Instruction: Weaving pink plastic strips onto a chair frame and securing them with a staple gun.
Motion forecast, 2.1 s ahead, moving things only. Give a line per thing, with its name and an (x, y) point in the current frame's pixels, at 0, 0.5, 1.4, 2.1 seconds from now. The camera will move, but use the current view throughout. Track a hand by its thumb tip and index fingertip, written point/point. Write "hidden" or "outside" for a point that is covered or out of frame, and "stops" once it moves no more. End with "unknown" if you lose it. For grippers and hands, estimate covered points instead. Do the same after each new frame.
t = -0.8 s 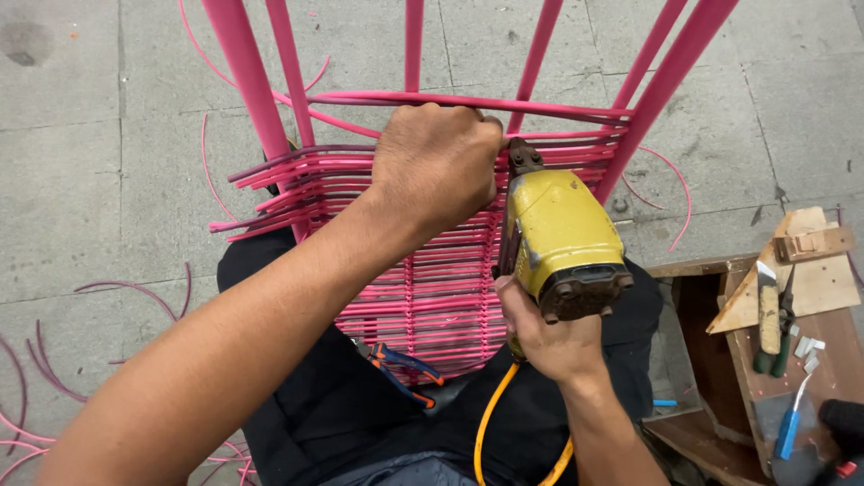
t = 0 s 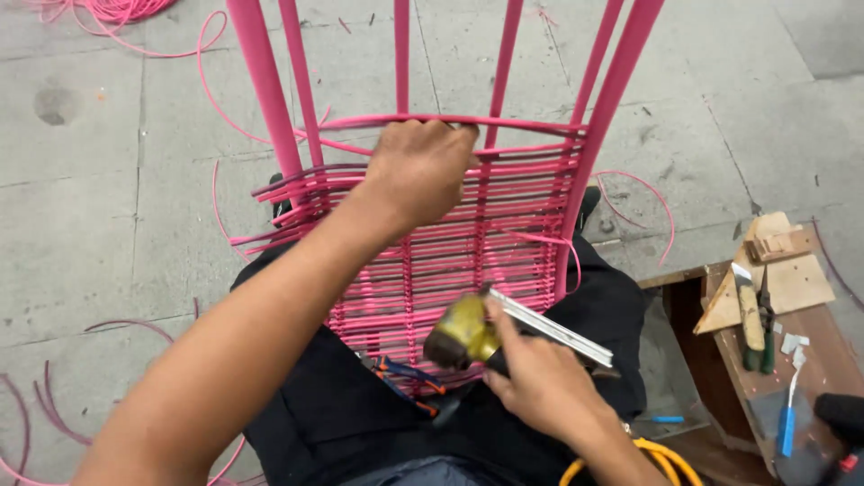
yellow pneumatic staple gun: (493, 340) (503, 392) (508, 376) (508, 376)
pink plastic weaving strip: (483, 153) (466, 158) (473, 167) (479, 157)
left hand: (467, 163)/(457, 159) (460, 175)/(441, 162) (428, 188)/(429, 183) (463, 160)/(470, 139)
right hand: (490, 379)/(494, 293) (490, 356)/(486, 343) (512, 172)/(514, 170) (496, 158)/(516, 156)

